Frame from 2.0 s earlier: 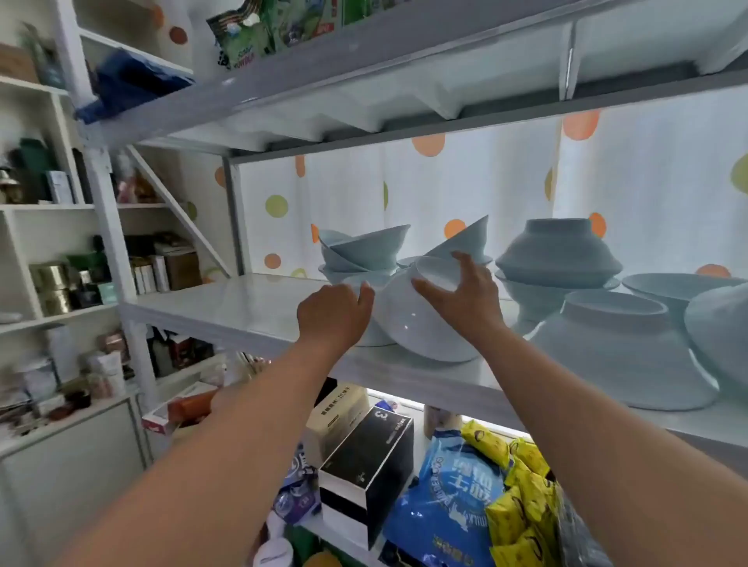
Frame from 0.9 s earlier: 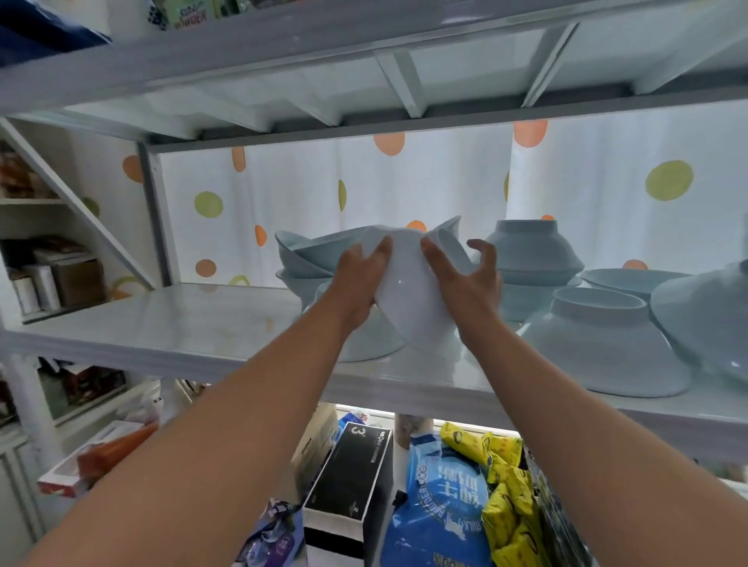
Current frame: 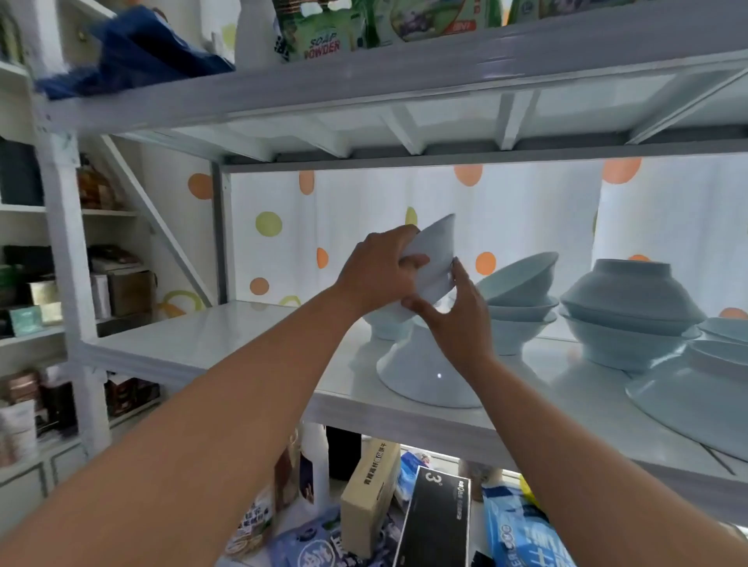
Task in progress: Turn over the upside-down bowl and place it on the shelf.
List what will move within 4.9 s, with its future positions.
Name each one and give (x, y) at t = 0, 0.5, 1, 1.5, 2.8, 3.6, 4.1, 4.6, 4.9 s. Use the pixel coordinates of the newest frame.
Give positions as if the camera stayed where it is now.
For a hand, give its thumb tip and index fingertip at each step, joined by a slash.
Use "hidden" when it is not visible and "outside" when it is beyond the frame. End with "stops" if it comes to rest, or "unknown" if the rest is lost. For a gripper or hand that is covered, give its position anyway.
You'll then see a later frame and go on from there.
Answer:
large white ceramic bowl: (423, 262) (326, 323) (326, 332) stops
large white ceramic bowl: (427, 368) (427, 368) (429, 366) (434, 364) (484, 335) (483, 330) (451, 353) (450, 345) (434, 346)
left hand: (419, 254)/(413, 253) (339, 308)/(341, 302) (346, 339)/(351, 334) (359, 337)/(348, 335) (449, 302)/(439, 326) (497, 314)/(493, 300) (492, 366)/(497, 347) (506, 368)/(485, 361) (560, 320)/(530, 309)
right hand: (406, 295)/(453, 260) (348, 336)/(370, 311) (408, 328)/(440, 307) (409, 328)/(448, 304) (502, 278)/(528, 283) (511, 334)/(560, 268) (492, 378)/(512, 345) (489, 387)/(505, 362) (538, 380)/(539, 330)

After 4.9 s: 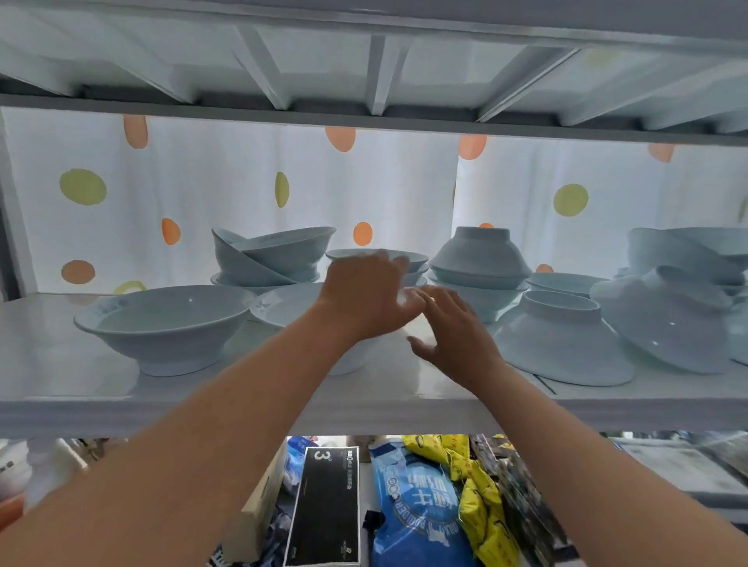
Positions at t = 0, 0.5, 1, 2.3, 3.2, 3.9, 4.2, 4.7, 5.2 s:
large white ceramic bowl: (562, 339) (537, 343) (522, 342) (521, 298) (480, 316) (463, 316) (468, 315) (484, 326) (484, 326)
white ceramic bowl: (666, 318) (666, 318) (666, 318) (666, 318) (666, 318) (666, 318) (666, 318) (728, 319) (732, 321)
left hand: (429, 283)/(402, 274) (505, 324)/(483, 324) (520, 321)/(497, 324) (563, 241)/(548, 247) (587, 326)/(576, 296) (551, 338)/(562, 308) (601, 327)/(570, 299) (653, 292)/(628, 300) (649, 306)/(630, 323)
right hand: (411, 343)/(410, 295) (541, 305)/(559, 284) (543, 308)/(550, 312) (591, 247)/(588, 265) (554, 355)/(569, 297) (524, 360)/(546, 334) (549, 355)/(543, 306) (683, 297)/(704, 262) (670, 294)/(680, 263)

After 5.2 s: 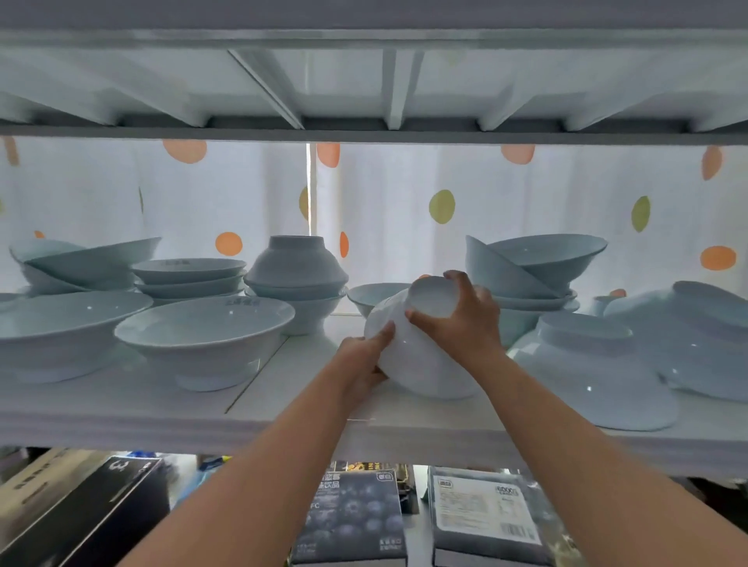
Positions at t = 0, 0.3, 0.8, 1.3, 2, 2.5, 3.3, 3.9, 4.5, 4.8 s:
white ceramic bowl: (423, 341) (414, 331) (391, 298) (385, 331) (367, 340) (367, 340) (362, 351) stops
large white ceramic bowl: (593, 369) (593, 369) (593, 369) (593, 369) (593, 369) (593, 369) (581, 371) (579, 372) (567, 365) (564, 352)
left hand: (395, 322)/(396, 341) (388, 303)/(378, 309) (369, 306)/(356, 278) (367, 350)/(385, 332) (356, 368)/(378, 353) (372, 376)/(378, 353) (530, 357)/(510, 357) (546, 362)/(509, 364) (536, 356)/(525, 366) (538, 341)/(527, 341)
right hand: (407, 309)/(443, 275) (416, 293)/(449, 268) (384, 333)/(434, 290) (370, 376)/(447, 322) (369, 391)/(422, 351) (385, 394)/(422, 354) (573, 338)/(603, 311) (575, 339)/(594, 314) (582, 320)/(597, 305) (600, 313)/(614, 296)

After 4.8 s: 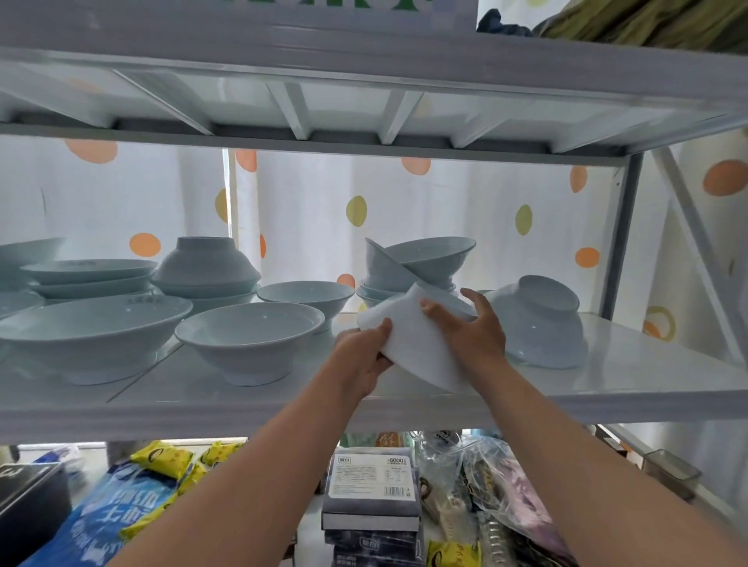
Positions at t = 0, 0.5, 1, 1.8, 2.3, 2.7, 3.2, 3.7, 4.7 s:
large white ceramic bowl: (421, 334) (428, 324) (427, 309) (414, 328) (404, 331) (400, 330) (400, 335) (403, 344) (396, 344)
left hand: (392, 325)/(391, 326) (403, 297)/(398, 292) (414, 304)/(416, 284) (436, 360)/(439, 335) (430, 361)/(437, 333) (445, 351)/(434, 340) (445, 347)/(418, 335) (409, 318)/(391, 342) (565, 326)/(549, 334)
right hand: (429, 299)/(456, 287) (445, 291)/(474, 280) (430, 341)/(459, 293) (415, 382)/(468, 330) (415, 384)/(457, 339) (430, 383)/(446, 348) (426, 383)/(439, 349) (450, 379)/(469, 320) (531, 307)/(556, 279)

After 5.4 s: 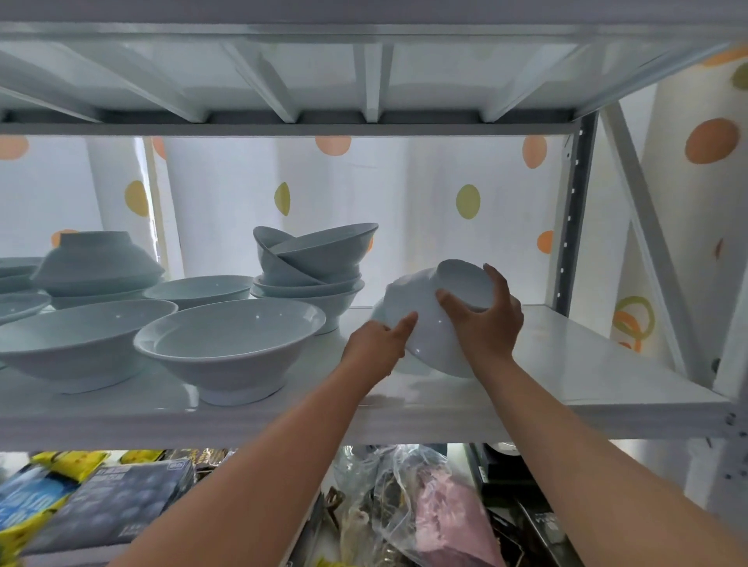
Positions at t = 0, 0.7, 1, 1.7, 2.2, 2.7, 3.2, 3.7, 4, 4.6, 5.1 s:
white ceramic bowl: (436, 318) (463, 289) (453, 318) (419, 329) (408, 328) (393, 331) stops
white ceramic bowl: hidden hidden (409, 289) (409, 289) (409, 289) (409, 289) (416, 294) (446, 305) (457, 302) (518, 285) (564, 293)
left hand: (415, 311)/(403, 346) (437, 300)/(435, 278) (431, 326)/(453, 294) (409, 350)/(439, 331) (407, 356)/(421, 336) (480, 303)/(446, 304) (489, 307)/(452, 305) (496, 320)/(466, 309) (489, 321)/(470, 317) (469, 320)/(453, 319) (538, 296)/(495, 256)
right hand: (442, 288)/(485, 263) (464, 320)/(522, 285) (432, 359)/(476, 325) (426, 374)/(458, 366) (492, 323)/(479, 317) (436, 274)/(437, 266) (392, 288)/(401, 272) (407, 289)/(410, 275) (435, 274)/(444, 256) (515, 265)/(551, 240) (546, 324)/(603, 297)

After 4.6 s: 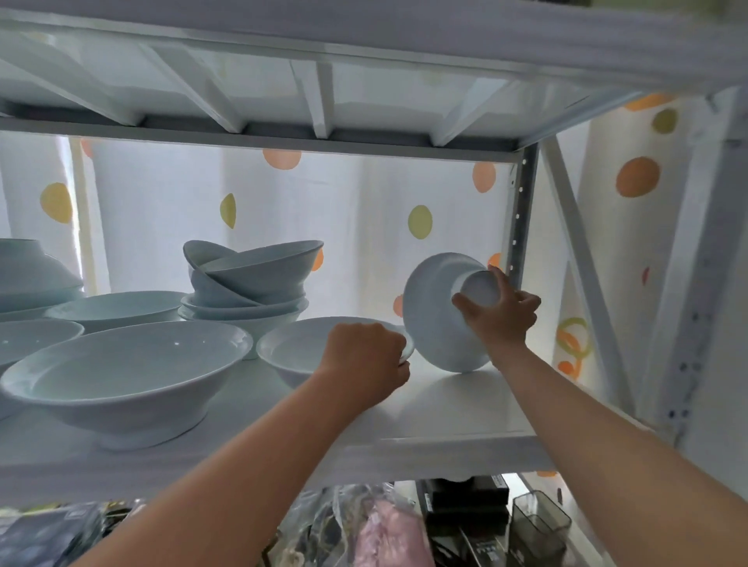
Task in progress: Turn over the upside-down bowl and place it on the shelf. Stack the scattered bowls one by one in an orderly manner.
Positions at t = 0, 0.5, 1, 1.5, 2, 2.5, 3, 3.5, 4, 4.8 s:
white ceramic bowl: (456, 311) (495, 323) (532, 342) (521, 358) (502, 359) (422, 377) hidden hidden hidden hidden
small white ceramic bowl: (29, 269) (29, 269) (29, 269) (29, 269) (29, 269) (29, 269) (29, 269) (29, 269) outside (15, 270)
left hand: (404, 348)/(389, 347) (471, 325)/(432, 282) (498, 343)/(486, 317) (482, 358)/(483, 333) (471, 381)/(474, 339) (235, 352)/(241, 319) outside outside outside outside
right hand: (454, 291)/(491, 265) (481, 352)/(535, 325) (483, 377)/(564, 319) (493, 376)/(544, 327) (520, 387)/(505, 336) (282, 334)/(262, 299) (41, 283)/(31, 247) outside outside outside

